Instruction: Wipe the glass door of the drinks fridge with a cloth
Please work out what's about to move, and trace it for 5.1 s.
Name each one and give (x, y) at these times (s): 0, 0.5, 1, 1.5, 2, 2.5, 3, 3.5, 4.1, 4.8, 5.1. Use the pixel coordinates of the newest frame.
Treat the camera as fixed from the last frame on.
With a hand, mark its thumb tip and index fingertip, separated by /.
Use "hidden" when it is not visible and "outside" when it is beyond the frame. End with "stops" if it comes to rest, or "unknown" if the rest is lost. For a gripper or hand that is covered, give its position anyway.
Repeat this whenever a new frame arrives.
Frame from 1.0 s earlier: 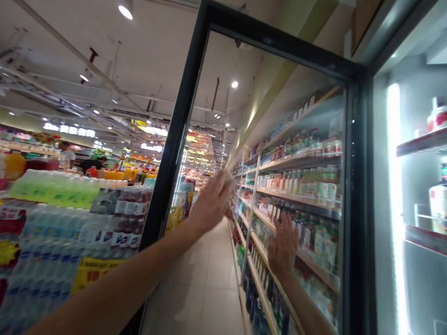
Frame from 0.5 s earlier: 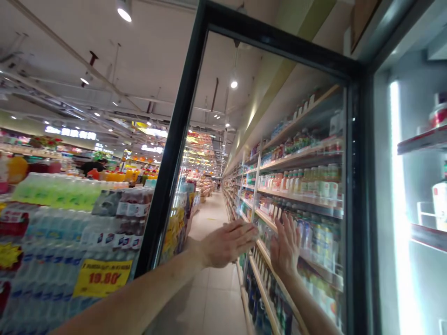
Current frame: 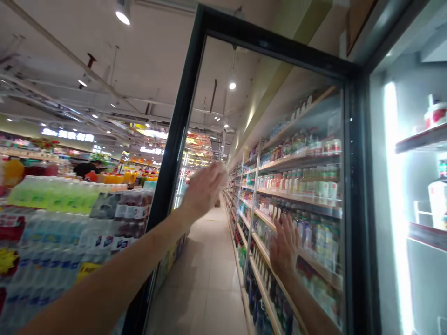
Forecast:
small whitish cloth: (219, 177) (245, 199) (245, 224) (215, 191) (225, 237) (218, 185) (236, 241) (243, 221) (257, 244) (254, 250) (253, 255)
left hand: (225, 201)/(234, 187) (241, 216)/(253, 203) (244, 234)/(260, 225) (223, 220)/(238, 207) (221, 243)/(239, 234) (225, 211)/(235, 194) (236, 241)/(250, 228) (244, 239)/(257, 227) (254, 242)/(270, 230) (251, 253)/(267, 240) (249, 254)/(265, 244)
right hand: (272, 236)/(275, 219) (276, 238)/(276, 220) (277, 238)/(277, 220) (277, 238)/(279, 221) (277, 238)/(277, 221) (277, 238)/(278, 222) (276, 238)/(277, 222) (278, 240)/(277, 223) (282, 243)/(283, 222) stops

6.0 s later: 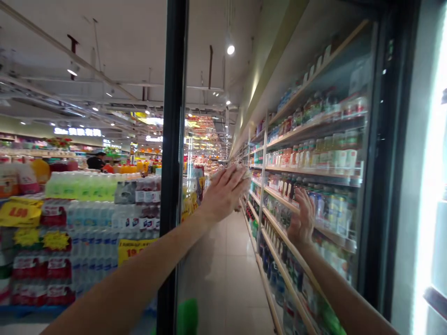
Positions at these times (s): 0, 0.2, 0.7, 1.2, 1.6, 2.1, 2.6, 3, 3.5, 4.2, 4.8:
small whitish cloth: (238, 180) (245, 230) (223, 188) (227, 230) (224, 202) (235, 223) (239, 211) (238, 190) (247, 208) (252, 199) (313, 185)
left hand: (244, 217)/(256, 200) (241, 235)/(257, 225) (227, 221)/(238, 204) (227, 240)/(240, 223) (228, 233)/(240, 218) (233, 234)/(246, 219) (238, 227)/(253, 214) (245, 221)/(258, 207) (244, 223)/(237, 196) (234, 224)/(227, 200) (236, 223)/(228, 200)
right hand: (295, 215)/(295, 196) (293, 214)/(293, 196) (292, 213)/(292, 196) (292, 214)/(292, 198) (292, 213)/(292, 196) (293, 213)/(293, 196) (293, 213)/(293, 196) (295, 212)/(294, 196) (253, 221)/(256, 200) (261, 208)/(255, 195) (294, 199)/(291, 184)

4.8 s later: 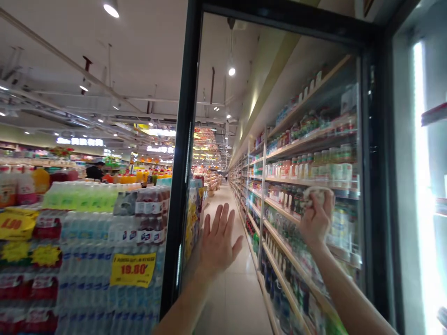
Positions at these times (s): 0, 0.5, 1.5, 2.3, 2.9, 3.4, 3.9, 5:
small whitish cloth: (314, 197) (296, 203) (309, 198) (323, 195) (276, 214) (285, 200) (321, 197) (326, 199)
left hand: (241, 235)/(234, 212) (241, 234)/(234, 211) (238, 232)/(234, 210) (235, 231)/(233, 210) (234, 233)/(233, 212) (235, 234)/(234, 215) (233, 231)/(233, 212) (238, 231)/(237, 214)
right hand: (297, 211)/(293, 196) (291, 216)/(288, 203) (294, 212)/(292, 198) (302, 208)/(302, 192) (279, 222)/(272, 209) (277, 216)/(274, 202) (303, 212)/(302, 198) (306, 213)/(306, 199)

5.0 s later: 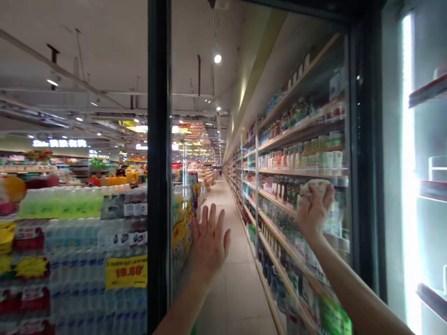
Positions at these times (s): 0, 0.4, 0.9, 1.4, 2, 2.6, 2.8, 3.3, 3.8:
small whitish cloth: (314, 191) (303, 192) (271, 199) (293, 184) (304, 186) (289, 193) (256, 214) (304, 192) (256, 214)
left hand: (226, 230)/(224, 213) (226, 235)/(230, 221) stops
right hand: (295, 206)/(295, 192) (293, 207)/(291, 193) (272, 208)/(266, 195) (282, 203)/(279, 188) (284, 205)/(282, 189) (277, 211)/(273, 197) (270, 216)/(262, 203) (284, 210)/(281, 196) (270, 217)/(262, 205)

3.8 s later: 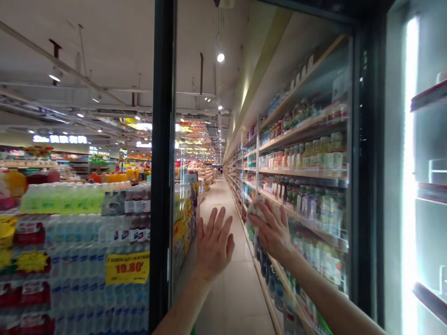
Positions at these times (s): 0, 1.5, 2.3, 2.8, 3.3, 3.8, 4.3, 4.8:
small whitish cloth: (257, 210) (298, 191) (268, 211) (297, 189) (269, 205) (297, 190) (280, 203) (305, 189)
right hand: (271, 213)/(264, 202) (283, 209)/(281, 195) (274, 217)/(265, 205) (281, 208)/(278, 193) (272, 215)/(265, 203) (286, 207)/(285, 193) (280, 213)/(274, 201) (290, 205)/(288, 190)

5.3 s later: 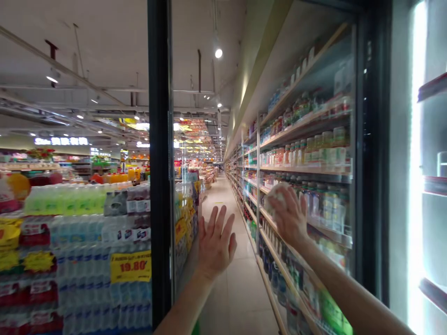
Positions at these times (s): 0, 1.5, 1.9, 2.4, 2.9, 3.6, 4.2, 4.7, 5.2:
small whitish cloth: (278, 197) (302, 156) (330, 157) (326, 140) (251, 159) (254, 133) (224, 99) (245, 170) (230, 177)
left hand: (233, 231)/(234, 215) (234, 244)/(238, 228) (231, 185)/(227, 164) (225, 187)/(225, 169) (260, 179)/(261, 155) (261, 148)/(264, 136) (250, 132)/(254, 115) (243, 188)/(254, 173) (231, 200)/(245, 188)
right hand: (278, 207)/(271, 195) (288, 170)/(287, 156) (315, 167)/(312, 154) (300, 146)/(300, 131) (254, 175)/(251, 157) (286, 181)/(286, 166) (293, 191)/(292, 176) (291, 192)/(288, 178) (290, 192)/(286, 180)

